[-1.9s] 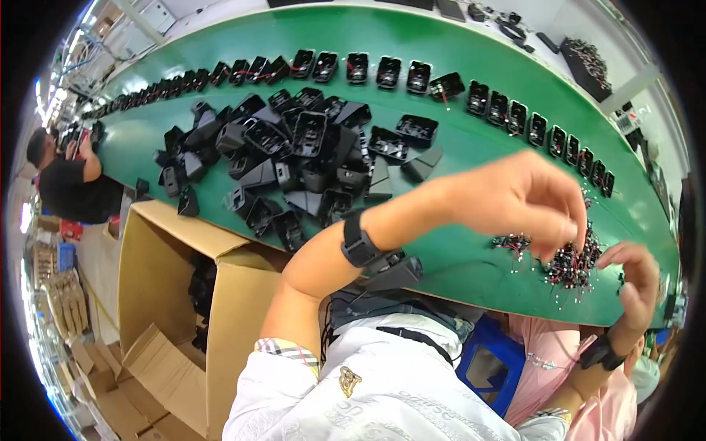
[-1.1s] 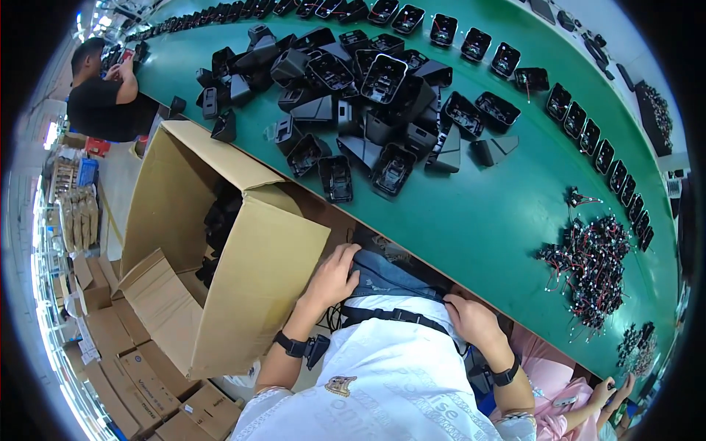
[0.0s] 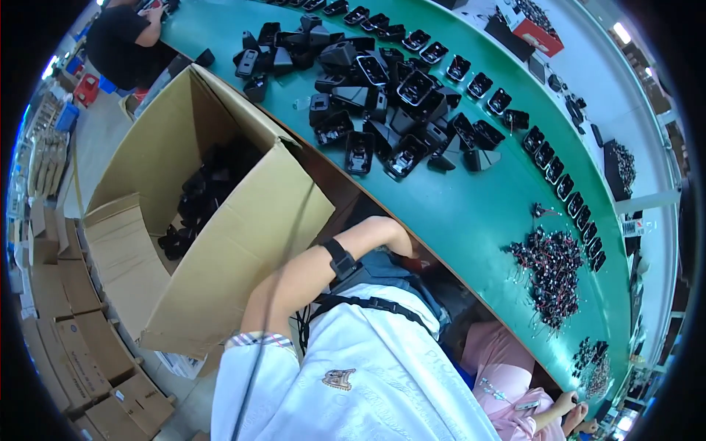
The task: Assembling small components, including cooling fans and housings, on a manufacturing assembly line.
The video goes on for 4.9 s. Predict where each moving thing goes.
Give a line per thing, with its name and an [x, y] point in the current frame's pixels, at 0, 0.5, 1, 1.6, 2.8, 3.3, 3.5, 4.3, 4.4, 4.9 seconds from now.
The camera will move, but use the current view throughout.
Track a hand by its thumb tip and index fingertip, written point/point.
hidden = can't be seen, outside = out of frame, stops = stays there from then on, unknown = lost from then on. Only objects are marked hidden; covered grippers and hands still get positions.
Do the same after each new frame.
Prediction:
black plastic housing: [481, 160] [481, 160] [481, 160] [481, 160] [487, 156] [492, 197] [500, 201] [492, 207] [499, 207] [532, 200]
small black component with red wire: [538, 209] [538, 209] [538, 209] [538, 209] [538, 209] [524, 209] [510, 204] stops
left hand: [412, 256]/[417, 255] [359, 243]/[354, 239] outside [498, 146]/[492, 155] [473, 179]/[493, 154] [470, 210]/[499, 203] [494, 203]/[515, 186] [473, 229]/[482, 196] [479, 233]/[488, 198] [509, 223]/[522, 203]
right hand: [555, 222]/[515, 215] [607, 386]/[592, 390] [611, 389]/[596, 405] [503, 346]/[499, 341] [539, 226]/[548, 224] [523, 221]/[530, 213] [524, 212]/[530, 209] [523, 220]/[526, 210] [523, 222]/[530, 219] [521, 232]/[531, 229]

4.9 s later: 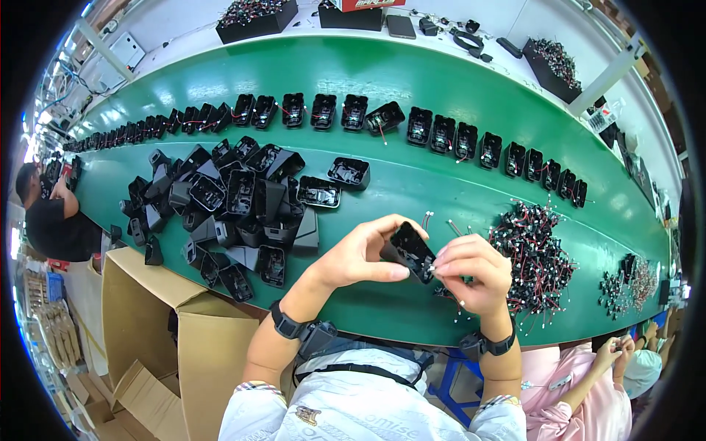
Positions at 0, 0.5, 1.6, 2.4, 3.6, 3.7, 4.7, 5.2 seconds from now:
black plastic housing: [413, 251] [407, 260] [555, 199] [589, 197] [593, 203] [593, 203] hidden hidden
black plastic housing: [350, 172] [350, 172] [350, 172] [350, 172] [350, 172] [350, 172] [397, 153] [409, 180]
small black component with red wire: [435, 268] [416, 279] hidden hidden hidden hidden hidden hidden
left hand: [406, 279]/[424, 233] [402, 270]/[433, 233] [399, 281]/[418, 226] [394, 274]/[409, 250] [346, 226]/[345, 204] [342, 223]/[341, 200] [390, 178]/[386, 156] [420, 200]/[407, 165]
right hand: [434, 271]/[441, 269] [423, 281]/[423, 278] [531, 227]/[545, 203] [585, 213]/[586, 193] [451, 281]/[455, 269] [443, 272]/[449, 258] [396, 233]/[390, 209] [403, 234]/[417, 216]

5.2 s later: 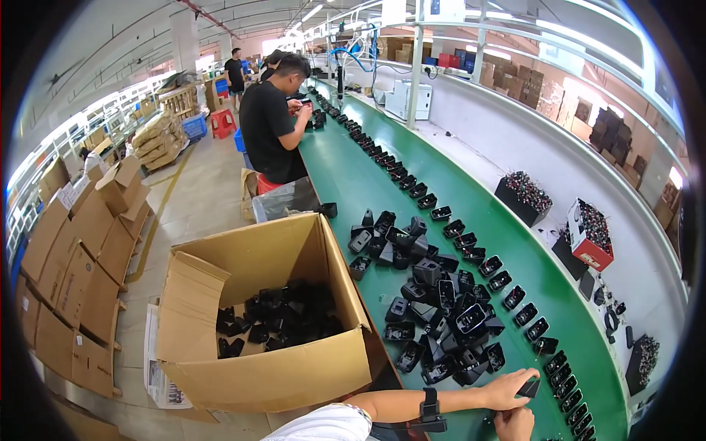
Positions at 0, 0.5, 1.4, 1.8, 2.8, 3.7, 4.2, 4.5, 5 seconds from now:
black plastic housing: [528, 387] [524, 386] [516, 396] stops
left hand: [523, 401]/[535, 378] [525, 395]/[538, 367] [515, 409]/[526, 384] [514, 409]/[524, 383] [514, 414]/[526, 391] [519, 404]/[527, 388] [520, 409]/[527, 388] [507, 417]/[532, 387] [505, 420]/[527, 376]
right hand: [494, 413]/[508, 410] [492, 411]/[508, 402] [507, 410]/[517, 407] [517, 410]/[524, 404] [517, 415]/[524, 408] [525, 411]/[531, 402] [533, 411]/[537, 406] [530, 416]/[532, 413] [524, 412]/[530, 409]

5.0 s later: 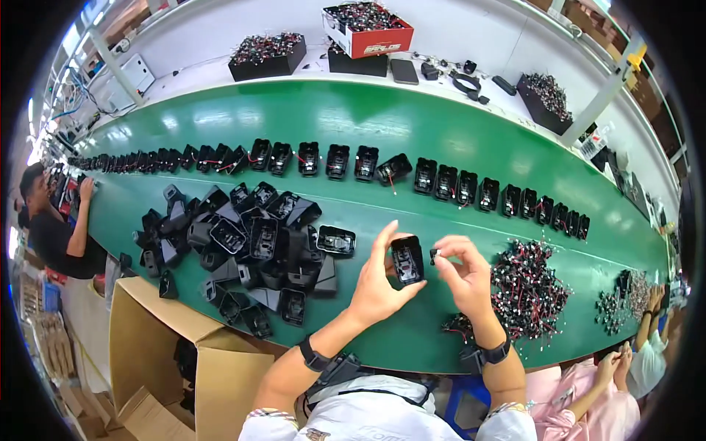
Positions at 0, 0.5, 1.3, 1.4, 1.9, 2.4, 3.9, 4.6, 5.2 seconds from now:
black plastic housing: [407, 260] [414, 264] [415, 267] [416, 267] [416, 268] [412, 265] [420, 287] [593, 233] [587, 229]
small black component with red wire: [435, 256] [420, 280] [419, 279] [416, 277] [415, 274] [410, 275] hidden hidden hidden
left hand: [424, 285]/[399, 225] [423, 289]/[410, 231] [424, 290]/[414, 234] [425, 290]/[415, 235] [427, 293]/[415, 235] [417, 287]/[414, 233] [425, 304]/[420, 242] [400, 280]/[403, 245] [401, 291]/[406, 252]
right hand: [437, 260]/[441, 252] [422, 281]/[427, 274] [420, 282]/[425, 275] [419, 281]/[424, 274] [423, 277]/[422, 268] [425, 285]/[422, 270] [415, 309]/[429, 253] [584, 243]/[596, 218] [580, 244]/[593, 214]

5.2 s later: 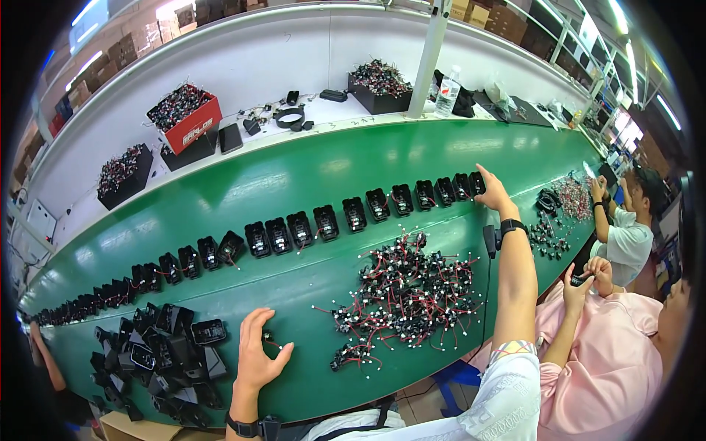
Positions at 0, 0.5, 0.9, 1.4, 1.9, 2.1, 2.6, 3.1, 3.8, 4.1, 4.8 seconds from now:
black plastic housing: [208, 332] [208, 332] [208, 332] [208, 334] [239, 330] [249, 324] [255, 327] [251, 330] [253, 332] [253, 331] [260, 333]
small black component with red wire: [267, 336] [274, 328] [266, 326] [284, 346] [286, 340] [287, 339] [277, 332] [274, 336] [278, 328] [274, 331] [278, 337]
left hand: [289, 347]/[271, 314] [274, 332]/[268, 318] [259, 327]/[243, 310] [248, 326]/[238, 309] [272, 334]/[237, 298] [279, 340]/[245, 297] [275, 342]/[252, 303] [286, 342]/[255, 303] [291, 340]/[255, 304] [291, 340]/[253, 303] [296, 344]/[262, 305]
right hand: [477, 200]/[477, 165] [324, 328]/[314, 306] [270, 339]/[265, 322] [292, 339]/[289, 335] [297, 334]/[284, 319] [299, 333]/[289, 320] [293, 332]/[290, 326] [289, 335]/[282, 330] [292, 326]/[287, 320] [289, 327]/[286, 323] [294, 333]/[289, 329]

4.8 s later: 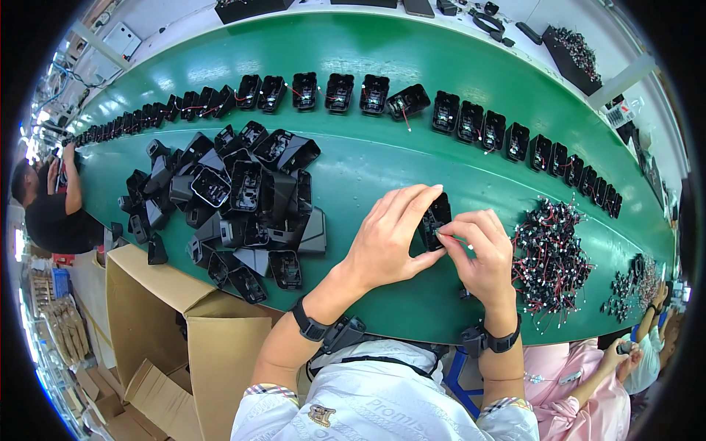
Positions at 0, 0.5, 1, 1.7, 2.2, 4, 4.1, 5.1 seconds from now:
black plastic housing: [435, 220] [441, 224] [441, 225] [616, 183] [623, 215] [630, 222] stops
black plastic housing: [312, 233] [312, 233] [312, 233] [312, 233] [312, 233] [334, 228] [345, 235] [362, 236]
small black component with red wire: hidden hidden hidden hidden hidden [458, 264] [451, 251] [416, 233]
left hand: [435, 247]/[438, 185] [435, 250]/[444, 191] [437, 249]/[442, 190] [424, 235]/[422, 185] [409, 228]/[408, 188] [366, 253]/[370, 238] [387, 262]/[392, 251] [383, 260]/[388, 237]
right hand: [445, 235]/[448, 229] [441, 238]/[445, 227] [437, 253]/[447, 214] [608, 194]/[624, 167] [616, 220]/[629, 215] [462, 272]/[464, 257] [451, 260]/[454, 247] [426, 245]/[428, 231]

